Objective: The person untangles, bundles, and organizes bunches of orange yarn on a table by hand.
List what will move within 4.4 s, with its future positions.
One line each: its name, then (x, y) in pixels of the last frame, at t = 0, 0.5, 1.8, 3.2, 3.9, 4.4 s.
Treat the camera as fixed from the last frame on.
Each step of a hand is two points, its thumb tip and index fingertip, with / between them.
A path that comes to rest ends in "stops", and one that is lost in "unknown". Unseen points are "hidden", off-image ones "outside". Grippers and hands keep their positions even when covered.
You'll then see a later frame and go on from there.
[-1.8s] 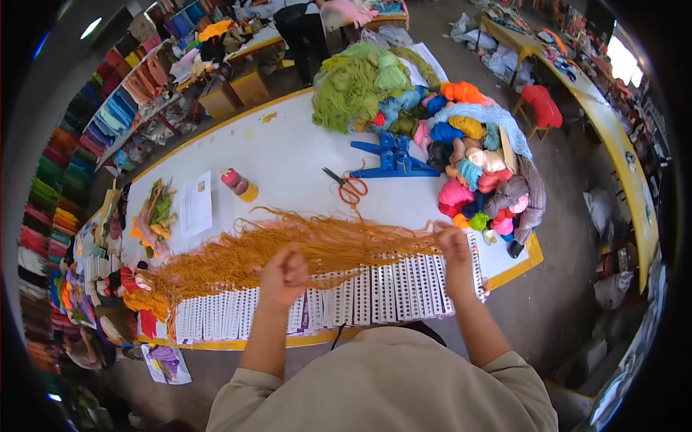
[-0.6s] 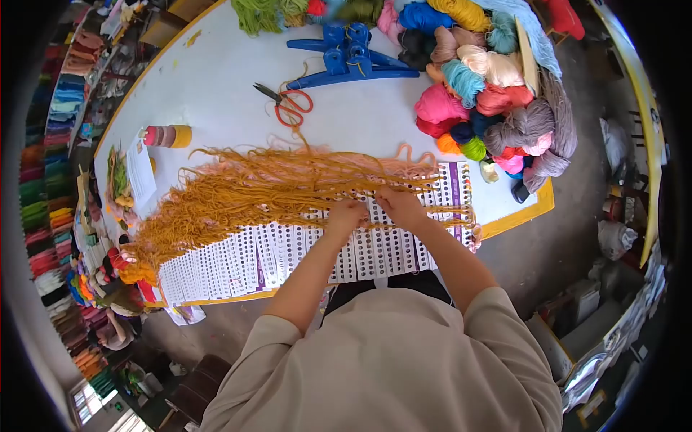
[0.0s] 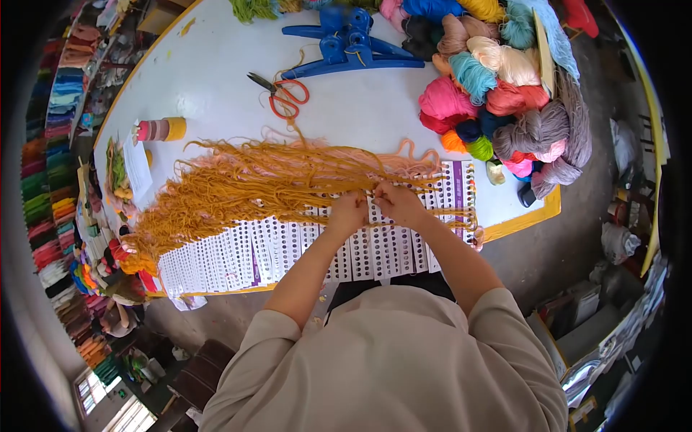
orange yarn strand: (383, 225) (375, 222) (314, 211) (393, 239) (401, 239) (402, 234)
left hand: (362, 202)/(363, 203) (357, 199)/(358, 201) (240, 185)/(249, 199) (367, 198)/(356, 196) (395, 223)/(380, 224) (373, 218)/(357, 220)
right hand: (378, 200)/(381, 196) (377, 201)/(382, 198) (372, 202)/(380, 199) (452, 230)/(445, 241) (425, 222)/(421, 232) (440, 227)/(437, 234)

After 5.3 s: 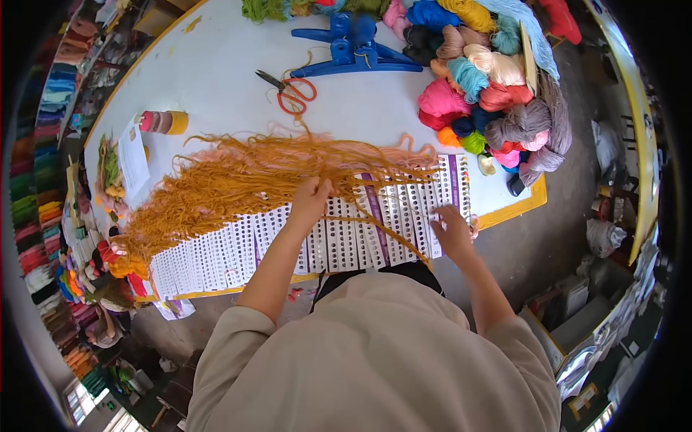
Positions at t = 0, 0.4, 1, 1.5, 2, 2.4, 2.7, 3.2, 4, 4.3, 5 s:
orange yarn strand: (381, 227) (381, 223) (391, 229) (378, 223) (317, 238) (224, 203) (224, 228) (236, 338) (226, 369) (231, 365) (251, 361)
left hand: (330, 182)/(332, 192) (337, 191)/(340, 200) (372, 200)/(364, 207) (302, 192)/(308, 197) (213, 183)/(222, 188) (90, 213)/(93, 203) (150, 252)/(164, 247) (228, 309)/(266, 272) (213, 324)/(241, 320) (234, 336)/(264, 316) (260, 322)/(278, 308)
right hand: (434, 223)/(434, 213) (364, 176)/(363, 172) (380, 174)/(377, 164) (381, 198)/(375, 166) (378, 200)/(374, 166) (381, 199)/(378, 166) (380, 193)/(374, 169) (268, 311)/(265, 303) (266, 332)/(265, 326) (267, 331)/(266, 324) (285, 326)/(284, 322)

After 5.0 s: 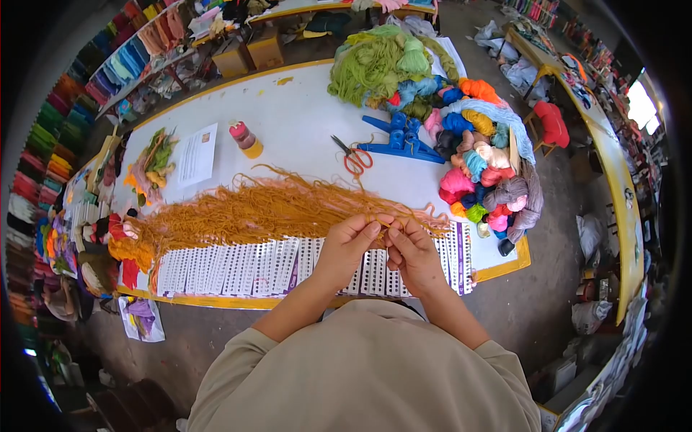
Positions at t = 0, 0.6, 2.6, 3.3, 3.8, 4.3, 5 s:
orange yarn strand: (384, 229) (389, 219) (314, 218) (380, 215) stops
thin orange yarn strand: hidden hidden hidden (407, 229) (401, 231) (411, 234) (357, 218)
left hand: (377, 226)/(389, 221) (386, 229)/(395, 217) (203, 193)/(208, 187) (409, 239)/(410, 243) (395, 231)/(395, 235) (417, 235)/(420, 237) (288, 180)/(293, 184)
right hand: (393, 230)/(391, 231) (397, 226)/(394, 227) (544, 256)/(541, 256) (415, 234)/(415, 234) (413, 237)/(415, 238) (414, 238)/(415, 236) (413, 243)/(415, 238)

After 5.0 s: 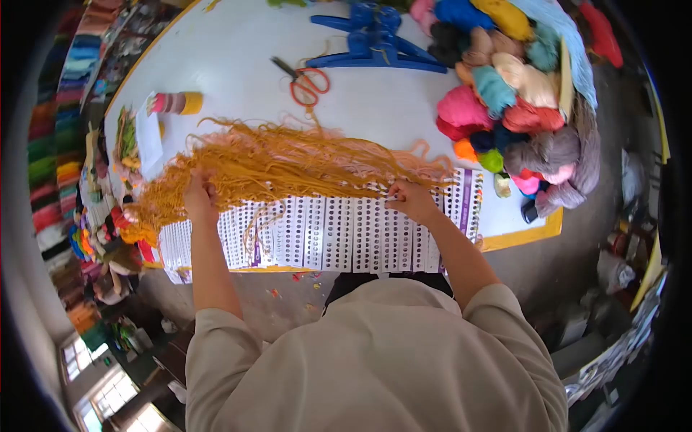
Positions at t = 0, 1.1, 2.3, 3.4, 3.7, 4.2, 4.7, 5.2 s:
thin orange yarn strand: (297, 191) (286, 407) hidden (298, 405) (298, 400) (297, 410) (292, 399) (291, 402)
left hand: (201, 169)/(209, 168) (276, 410)/(278, 409) (322, 397)/(323, 394) (294, 406)/(290, 404) (292, 403)/(287, 401) (295, 412)/(292, 410) (290, 402)/(286, 401) (288, 405)/(284, 403)
right hand: (389, 207)/(395, 197) (273, 239)/(261, 230) (227, 347)/(226, 346) (299, 412)/(301, 416) (298, 406)/(300, 409) (299, 411)/(300, 410) (298, 406)/(301, 407) (309, 406)/(311, 406)

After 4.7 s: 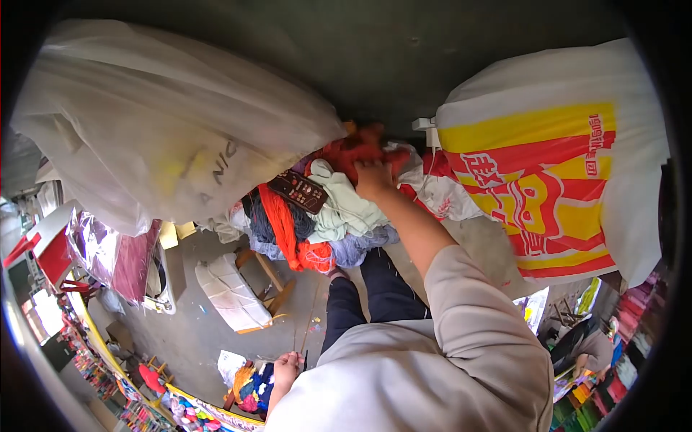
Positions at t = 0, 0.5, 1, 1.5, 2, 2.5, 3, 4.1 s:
thin orange yarn strand: (299, 337) (302, 335) (272, 290) (314, 235) (289, 251) (250, 328) hidden hidden
golden orange yarn skein: hidden hidden (343, 180) (336, 205) (334, 192) (235, 335) outside outside
dark red yarn bundle: (359, 153) (341, 159) (350, 160) (350, 160) (350, 160) (350, 160) hidden hidden
left hand: (294, 352)/(300, 356) (299, 350)/(306, 354) (296, 287)/(305, 287) (344, 248)/(339, 224) (321, 274)/(300, 251) (267, 344)/(247, 330) outside outside
right hand: (360, 182)/(358, 163) (348, 137)/(348, 128) (358, 201)/(367, 185) (350, 236)/(351, 220) (354, 197)/(356, 196) (276, 364)/(260, 344) outside outside

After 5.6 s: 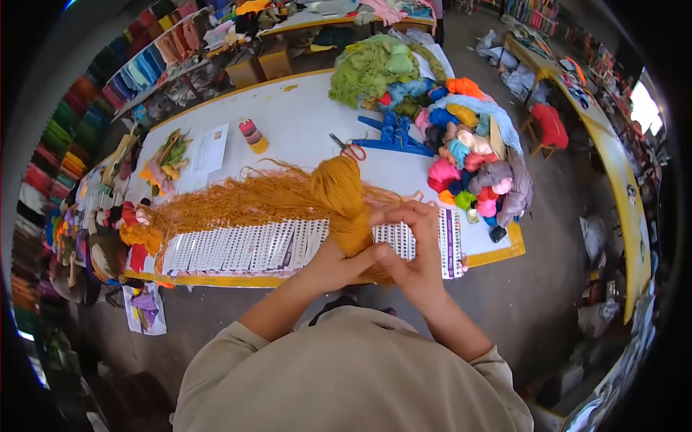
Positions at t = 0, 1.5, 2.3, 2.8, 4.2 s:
golden orange yarn skein: (347, 216) (346, 208) (346, 192) (352, 183) (325, 186)
left hand: (384, 250)/(395, 222) (340, 207)/(338, 192) (340, 185)/(343, 181) (337, 180)/(340, 168) (310, 167)/(353, 169)
right hand: (384, 246)/(398, 221) (349, 201)/(351, 187) (364, 190)/(358, 171) (368, 183)/(366, 164) (337, 181)/(337, 179)

